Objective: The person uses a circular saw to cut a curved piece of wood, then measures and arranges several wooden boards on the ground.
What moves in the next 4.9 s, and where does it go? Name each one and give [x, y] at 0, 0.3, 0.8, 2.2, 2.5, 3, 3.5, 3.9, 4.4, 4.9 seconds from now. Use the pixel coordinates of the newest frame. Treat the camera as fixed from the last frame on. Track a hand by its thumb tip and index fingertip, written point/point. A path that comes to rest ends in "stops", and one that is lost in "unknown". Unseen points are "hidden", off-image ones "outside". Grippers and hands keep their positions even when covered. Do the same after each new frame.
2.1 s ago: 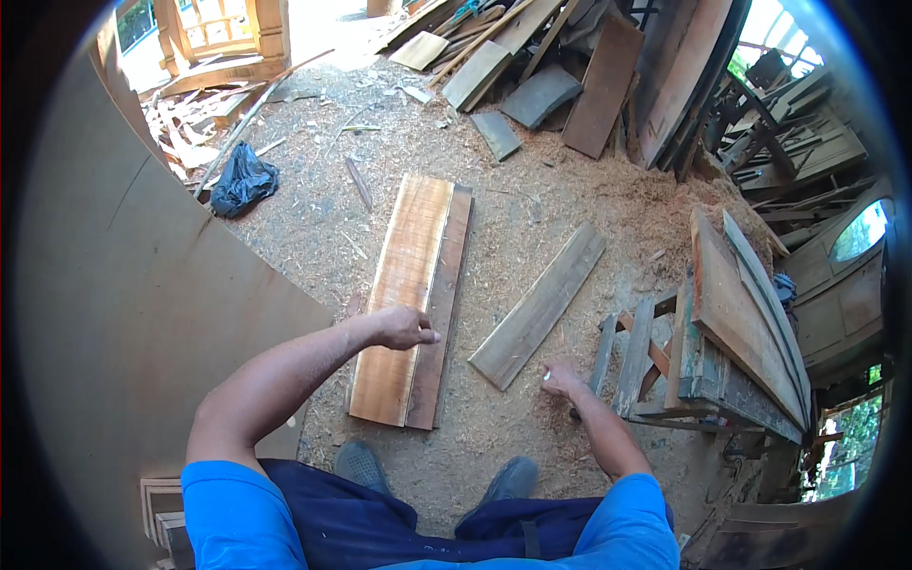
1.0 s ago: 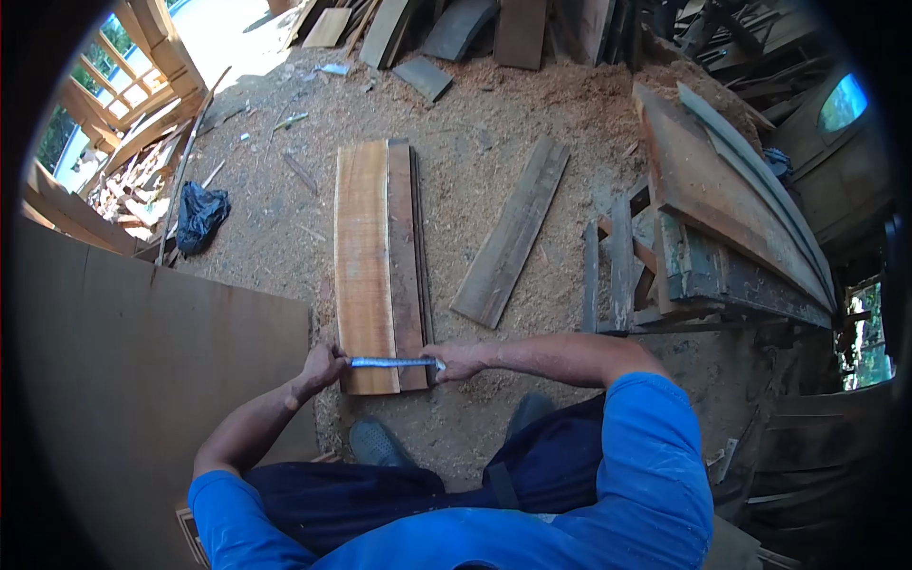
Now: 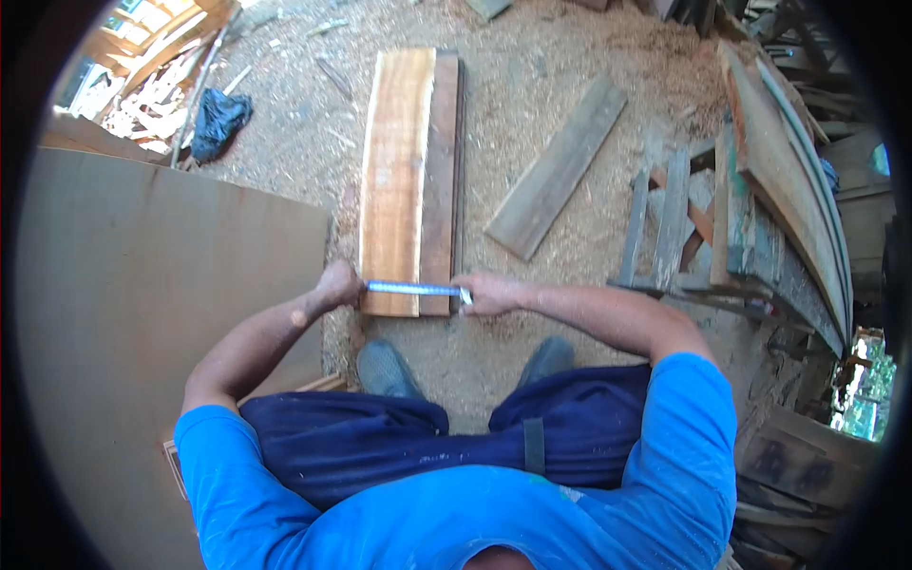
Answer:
tape measure: [463, 295] [465, 298] [459, 296] [505, 258] [547, 264] [584, 279] stops
wide orange board with pale edges: [395, 178] [395, 178] [393, 177] [393, 171] [391, 171] [391, 172] [394, 167] [398, 171] [392, 167] [393, 159]
narrow reddish-brown wood strip: [440, 182] [440, 182] [440, 182] [440, 182] [440, 182] [440, 182] [444, 166] [543, 172] [588, 218] [590, 213]
weathered grey board: [557, 167] [557, 167] [557, 167] [557, 167] [557, 167] [557, 167] [557, 167] [557, 167] [557, 167] [570, 139]
left hand: [361, 297]/[356, 291] [369, 281]/[358, 291] [380, 225]/[357, 243] [369, 224]/[362, 235] [372, 225]/[366, 232] [373, 229]/[360, 239] [370, 221]/[356, 204] [382, 225]/[357, 188] [415, 184]/[369, 142] [424, 171]/[379, 129]
right hand: [463, 315]/[454, 290] [467, 315]/[463, 297] [460, 309]/[458, 291] [502, 280]/[495, 253] [544, 281]/[537, 252] [564, 270]/[548, 242] [416, 190]/[461, 153] [523, 193]/[561, 166] [568, 223]/[599, 213] [520, 176]/[569, 164]

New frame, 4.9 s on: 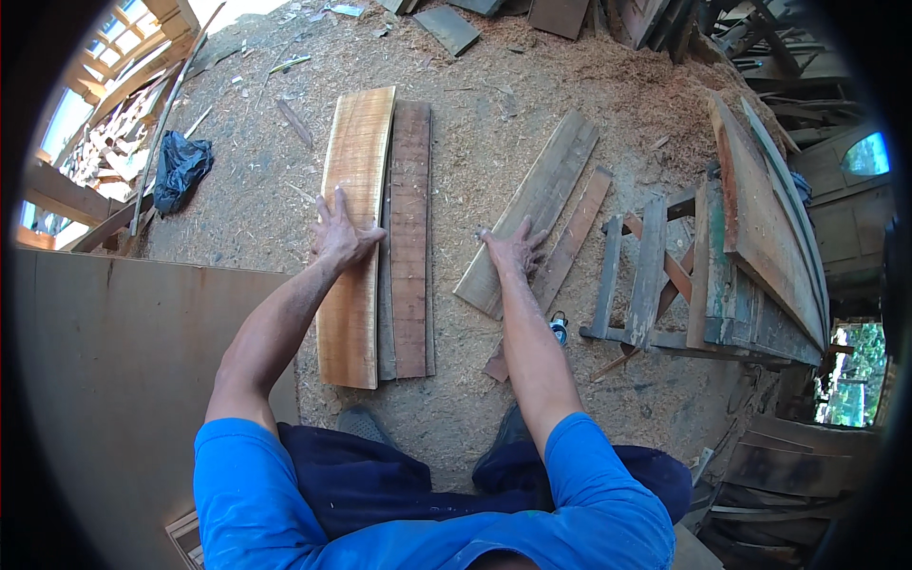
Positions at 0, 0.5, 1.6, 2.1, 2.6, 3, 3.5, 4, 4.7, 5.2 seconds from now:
wide orange board with pale edges: [352, 232] [302, 229] [339, 240] [340, 240] [345, 232] [331, 229] [328, 234] [339, 242] [336, 236] [327, 233]
weathered grey board: [530, 211] [527, 232] [392, 238] [395, 239] [403, 236] [411, 243] [408, 243] [400, 243] [469, 217] [502, 209]
left hand: [384, 237]/[337, 193] [318, 201]/[271, 186] [340, 218]/[312, 220] [335, 222]/[321, 220] [328, 210]/[326, 210] [312, 214]/[315, 214] [307, 216]/[287, 205] [321, 228]/[297, 202] [327, 231]/[306, 217] [325, 205]/[315, 204]
right hand: [482, 231]/[530, 214] [493, 243]/[533, 226] [411, 274]/[441, 248] [410, 280]/[437, 245] [413, 284]/[436, 250] [399, 275]/[428, 241] [398, 269]/[427, 238] [417, 279]/[426, 263] [486, 238]/[486, 249] [380, 268]/[405, 237]

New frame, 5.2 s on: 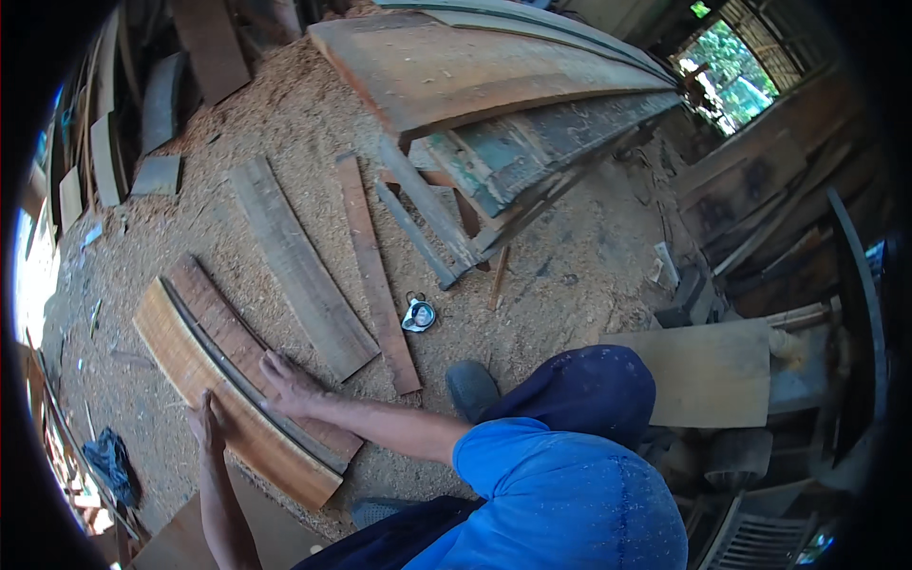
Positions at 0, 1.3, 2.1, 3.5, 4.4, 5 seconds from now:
wide orange board with pale edges: [225, 406] [248, 409] [235, 397] [234, 420] stops
left hand: [204, 389]/[200, 394] [237, 419]/[230, 425] [252, 434]/[259, 437] [258, 432]/[263, 444] [264, 457]/[262, 446] [264, 452]/[251, 434]
right hand: [270, 399]/[265, 361] [299, 425]/[271, 394] [316, 425]/[289, 394] [315, 421]/[300, 391] [292, 440]/[271, 398] [298, 434]/[276, 397]

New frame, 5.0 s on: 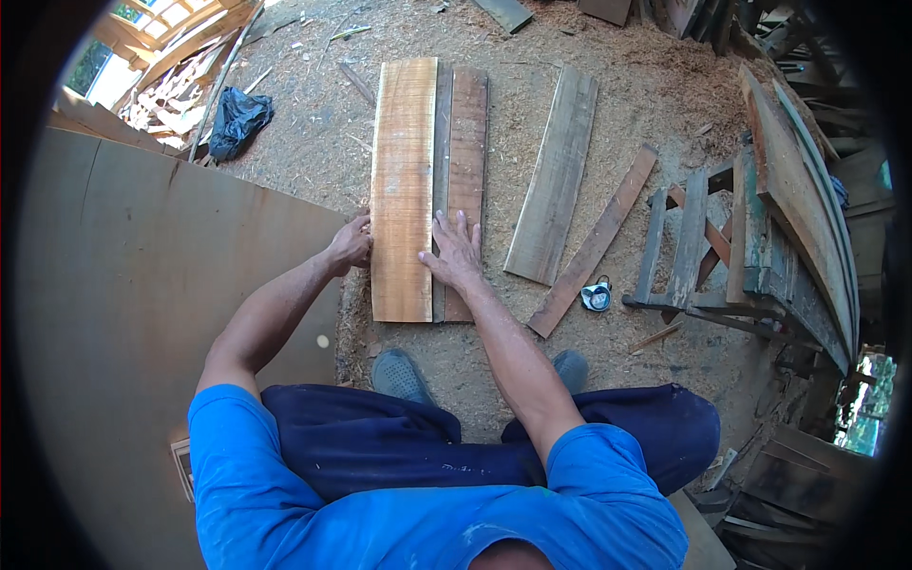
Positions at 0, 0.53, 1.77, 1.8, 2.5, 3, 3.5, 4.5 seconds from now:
wide orange board with pale edges: [402, 188] [405, 190] [470, 154] [470, 154] [470, 154] [470, 154] hidden hidden
wider reddish-brown board: [465, 191] [468, 189] [545, 165] [545, 165] [545, 165] [545, 165] hidden hidden
left hand: [375, 241]/[379, 220] [376, 223]/[377, 209] [436, 123]/[433, 110] [441, 124]/[440, 113] [422, 421]/[433, 387] [797, 319]/[762, 313] [792, 274]/[771, 269] [864, 364]/[857, 355]
right hand: [422, 258]/[438, 219] [431, 271]/[437, 240] [548, 306]/[551, 274] [561, 315]/[564, 288] [535, 472]/[528, 444] [794, 456]/[786, 436] [815, 437]/[806, 429] [794, 479]/[788, 478]

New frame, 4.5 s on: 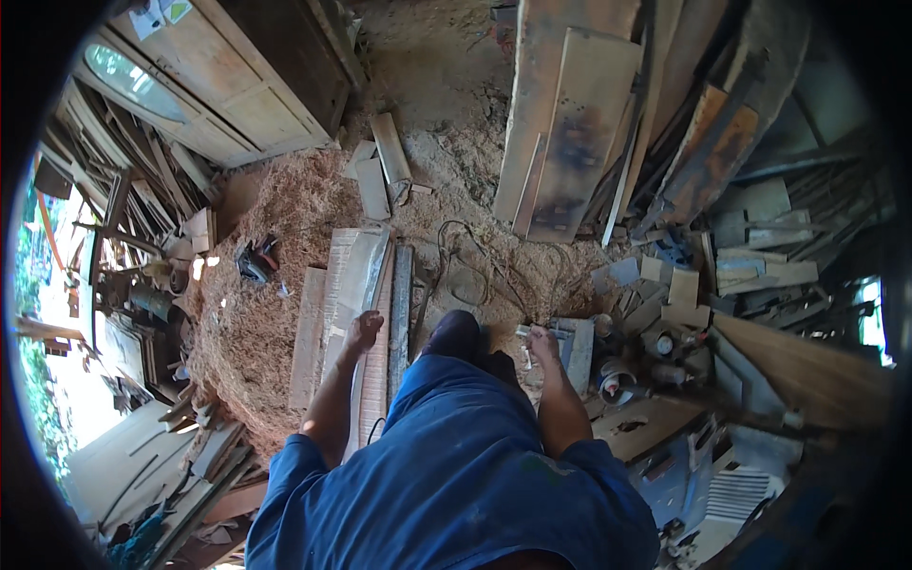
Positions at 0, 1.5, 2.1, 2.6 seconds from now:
short pale wooden board: [372, 188] [359, 184] [374, 174] [373, 163]
left hand: [381, 317]/[378, 314] [343, 229]/[330, 239] stops
right hand: [527, 333]/[527, 331] [358, 186]/[353, 189] [364, 162]/[366, 164] [371, 150]/[361, 156]

